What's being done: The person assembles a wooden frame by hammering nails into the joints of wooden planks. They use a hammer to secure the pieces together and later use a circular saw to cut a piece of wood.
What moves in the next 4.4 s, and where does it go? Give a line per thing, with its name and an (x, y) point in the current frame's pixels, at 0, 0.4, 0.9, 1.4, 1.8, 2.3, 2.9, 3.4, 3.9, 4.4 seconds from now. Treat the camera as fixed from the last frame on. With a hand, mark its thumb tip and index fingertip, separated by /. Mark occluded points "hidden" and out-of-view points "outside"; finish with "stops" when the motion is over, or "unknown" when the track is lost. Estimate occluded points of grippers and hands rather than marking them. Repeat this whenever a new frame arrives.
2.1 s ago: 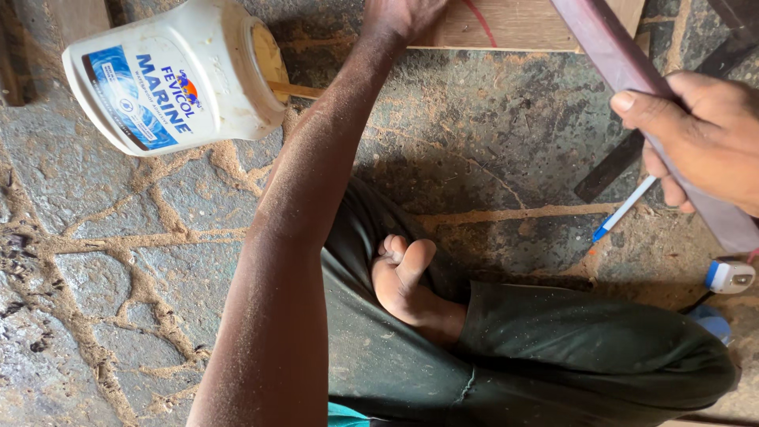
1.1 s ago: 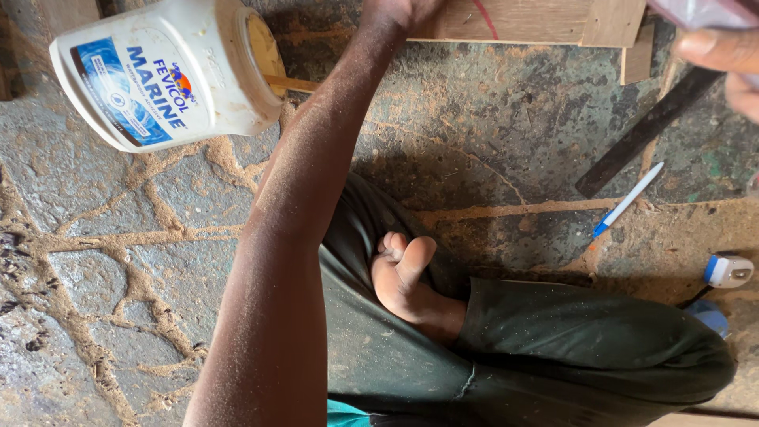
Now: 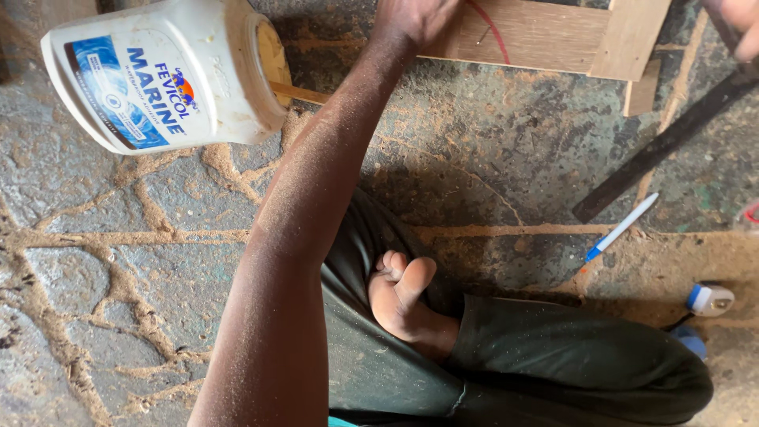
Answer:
hammer with purple wooden handle: (720, 17) (581, 150) (580, 148) (581, 149) (591, 180) outside (552, 198) (516, 158) (507, 151) (519, 163)
left hand: outside outside (475, 6)/outside outside outside/(425, 2) (404, 16)/(403, 4) (458, 19)/(459, 18) (461, 20)/(463, 20) (463, 17)/(464, 25) (461, 35)/(471, 17)
right hand: (668, 86)/(671, 74) (579, 195)/(592, 171) (577, 192)/(578, 167) (579, 189)/(579, 164) (595, 216)/(571, 210) (619, 403)/(637, 375) (506, 261)/(516, 257) (495, 224)/(533, 184) (492, 213)/(521, 171) (496, 215)/(532, 175)

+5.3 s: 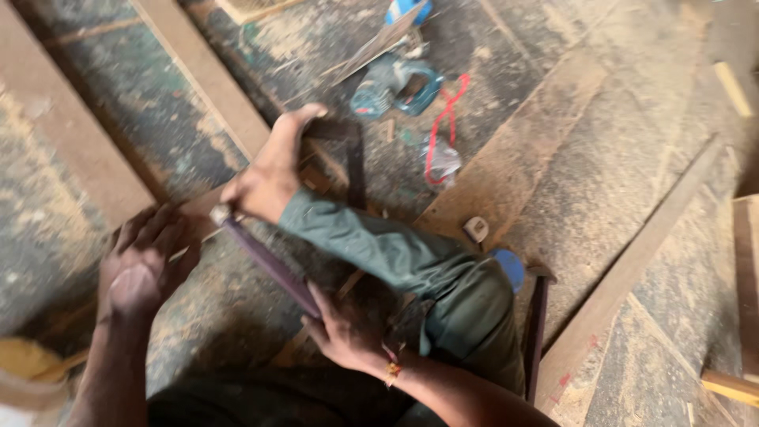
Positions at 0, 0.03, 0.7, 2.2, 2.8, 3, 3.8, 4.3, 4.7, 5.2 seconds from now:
hammer with purple wooden handle: (282, 275) (279, 275) (303, 264) (285, 265) (314, 244) (302, 254) (373, 247) (373, 244) (375, 245) (356, 254)
left hand: (191, 248)/(189, 229) (191, 249)/(190, 233) (215, 226)/(190, 231) (227, 234)/(186, 196) (223, 237)/(183, 199) (213, 240)/(181, 196) (254, 271)/(261, 282) (258, 281)/(248, 282) (281, 290)/(282, 284) (230, 199)/(239, 198)
right hand: (305, 319)/(313, 277) (306, 322)/(313, 280) (318, 313)/(332, 308) (303, 305)/(321, 297) (309, 298)/(327, 291) (306, 295)/(326, 292) (371, 294)/(374, 302) (371, 288)/(373, 296) (398, 286)/(374, 304) (367, 292)/(359, 308)

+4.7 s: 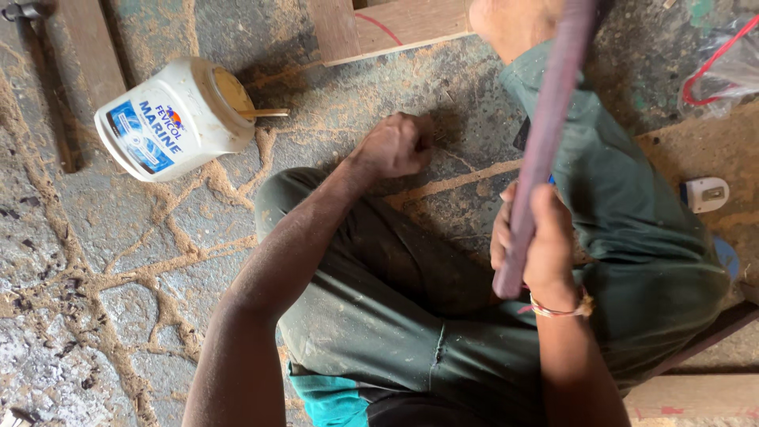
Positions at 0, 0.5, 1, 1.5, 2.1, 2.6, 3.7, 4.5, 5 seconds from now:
hammer with purple wooden handle: (547, 125) (514, 132) (473, 117) (457, 111) (452, 113) (468, 110) (464, 116) (488, 96) (487, 110)
left hand: (418, 150)/(422, 145) (394, 26)/(403, 28) (405, 24)/(405, 26) (408, 27)/(407, 25) (404, 24)/(408, 30) (352, 7)/(343, 1) (354, 23)/(356, 5) (350, 23)/(354, 9) unknown
right hand: (553, 190)/(510, 200) (508, 183)/(490, 198) (463, 164)/(477, 170) (453, 163)/(474, 167) (455, 162)/(476, 166) (458, 170)/(474, 174) (465, 174)/(477, 179) (469, 153)/(486, 161) (465, 154)/(494, 154)

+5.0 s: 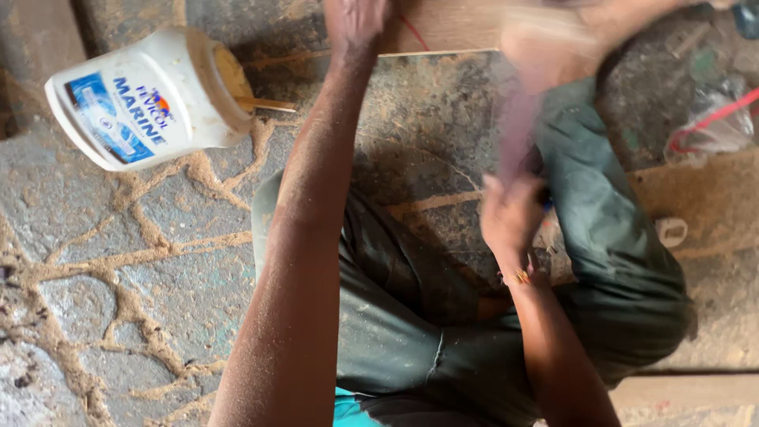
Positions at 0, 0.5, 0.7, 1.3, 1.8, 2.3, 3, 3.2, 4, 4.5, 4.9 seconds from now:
hammer with purple wooden handle: (519, 130) (574, 151) (594, 169) (590, 146) (559, 118) (521, 106) (517, 96) (527, 89) (531, 84) (552, 78) (508, 97)
right hand: (490, 175)/(519, 177) (597, 201)/(544, 217) (625, 211)/(566, 230) (606, 204)/(550, 215) (522, 177)/(523, 184) (499, 162)/(520, 161) (501, 155)/(531, 111) (508, 155)/(541, 111) (509, 156)/(547, 114) (508, 154)/(547, 115) (496, 159)/(533, 126)

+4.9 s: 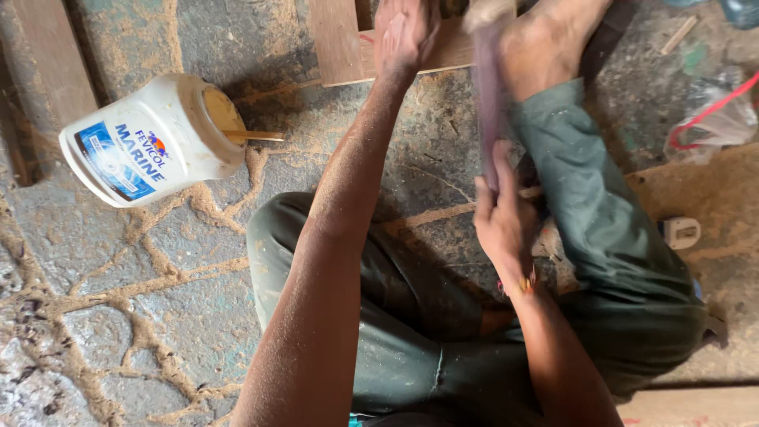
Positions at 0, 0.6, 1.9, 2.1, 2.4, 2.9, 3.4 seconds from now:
hammer with purple wooden handle: (492, 119) (549, 115) (561, 159) (580, 163) (559, 153) (484, 148) (440, 131)
left hand: (430, 10)/outside (426, 10)/outside (420, 154)/(419, 148) (425, 152)/(437, 136) (420, 96)/(422, 85) (363, 21)/(360, 21) (370, 30)/(365, 25)
right hand: (487, 179)/(518, 146) (495, 184)/(533, 160) (570, 219)/(563, 173) (597, 207)/(553, 221) (570, 211)/(561, 163) (477, 204)/(501, 152) (442, 187)/(459, 145)

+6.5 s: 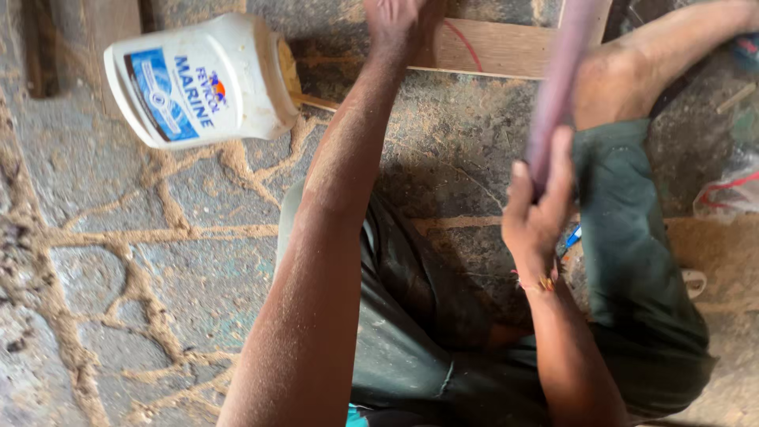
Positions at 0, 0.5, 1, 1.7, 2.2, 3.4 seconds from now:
hammer with purple wooden handle: (555, 95) (491, 131) (501, 197) (523, 232) (559, 215) (539, 142)
right hand: (518, 172)/(563, 141) (483, 191)/(511, 153) (483, 255)/(504, 230) (499, 275)/(512, 216) (530, 263)/(538, 259) (515, 207)/(562, 163)

